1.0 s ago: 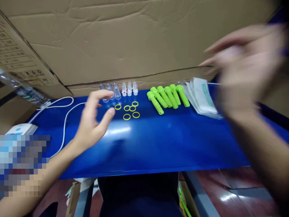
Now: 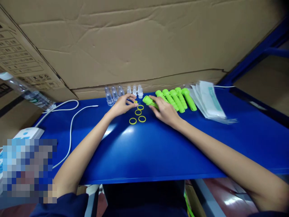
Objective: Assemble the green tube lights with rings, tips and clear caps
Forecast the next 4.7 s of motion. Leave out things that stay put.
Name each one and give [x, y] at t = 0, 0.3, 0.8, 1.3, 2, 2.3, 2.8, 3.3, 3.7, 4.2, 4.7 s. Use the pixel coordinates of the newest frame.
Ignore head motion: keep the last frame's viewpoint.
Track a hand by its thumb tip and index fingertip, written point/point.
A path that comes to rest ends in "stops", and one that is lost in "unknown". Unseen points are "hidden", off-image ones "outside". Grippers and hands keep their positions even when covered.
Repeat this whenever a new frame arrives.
green tube handle: [153, 104] [150, 108] [149, 109] [149, 111] [153, 118] [152, 120] [153, 119] [153, 119] [153, 118] [154, 117] [152, 119]
yellow ring: [135, 102] [141, 102] [140, 101] [140, 104] [143, 103] [142, 104] [144, 102] [143, 102] [145, 101] [149, 100] [148, 102]
left hand: [139, 105]/[137, 100] [143, 103]/[140, 99] [140, 98]/[140, 100] [142, 100]/[143, 103] [147, 104]/[147, 100] [146, 107]/[145, 101] [145, 106]/[145, 101] [145, 106]/[143, 103] [145, 103]/[142, 103] [148, 109]/[149, 105] [148, 109]/[147, 100]
right hand: [151, 106]/[149, 97] [148, 110]/[145, 101] [146, 113]/[145, 103] [145, 114]/[144, 104] [144, 114]/[145, 100] [143, 115]/[142, 100] [143, 113]/[144, 101] [144, 115]/[144, 101] [144, 114]/[146, 100] [146, 109]/[153, 101] [145, 110]/[152, 101]

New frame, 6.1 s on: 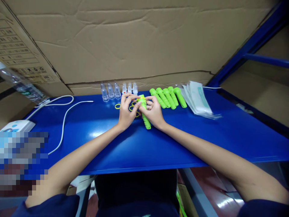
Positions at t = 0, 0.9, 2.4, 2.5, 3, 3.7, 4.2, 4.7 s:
right hand: [136, 105]/[145, 100] [137, 105]/[146, 98] [141, 102]/[146, 100] [141, 101]/[146, 100] [143, 97]/[143, 102] [140, 101]/[139, 101] [138, 104]/[141, 99] [141, 100]/[145, 95]

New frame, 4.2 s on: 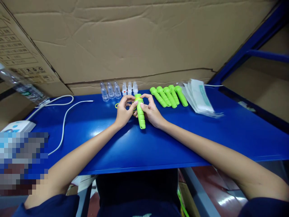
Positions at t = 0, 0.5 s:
green tube handle: [140, 112] [146, 107]
right hand: [139, 104]/[141, 99] [141, 99]/[146, 93]

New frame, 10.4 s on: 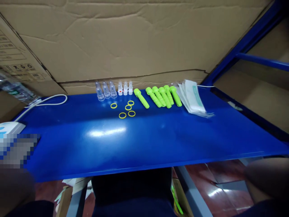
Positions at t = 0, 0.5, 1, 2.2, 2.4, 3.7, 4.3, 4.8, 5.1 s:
green tube handle: [154, 97] [154, 97] [154, 97] [147, 94] [140, 102] [137, 107] [137, 106] [136, 108] [135, 109]
yellow ring: [131, 102] [131, 102] [131, 102] [127, 93] [126, 93] [129, 92] [129, 92] [130, 92] [131, 93]

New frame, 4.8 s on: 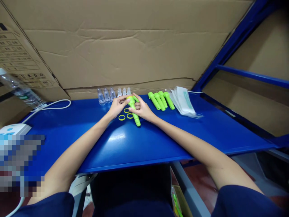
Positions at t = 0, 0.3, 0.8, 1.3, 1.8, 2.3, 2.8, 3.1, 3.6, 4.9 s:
right hand: [128, 109]/[130, 95] [128, 110]/[129, 96] [128, 108]/[131, 97] [129, 108]/[132, 98] [129, 108]/[132, 100] [128, 108]/[133, 101] [128, 108]/[134, 102] [128, 108]/[134, 102] stops

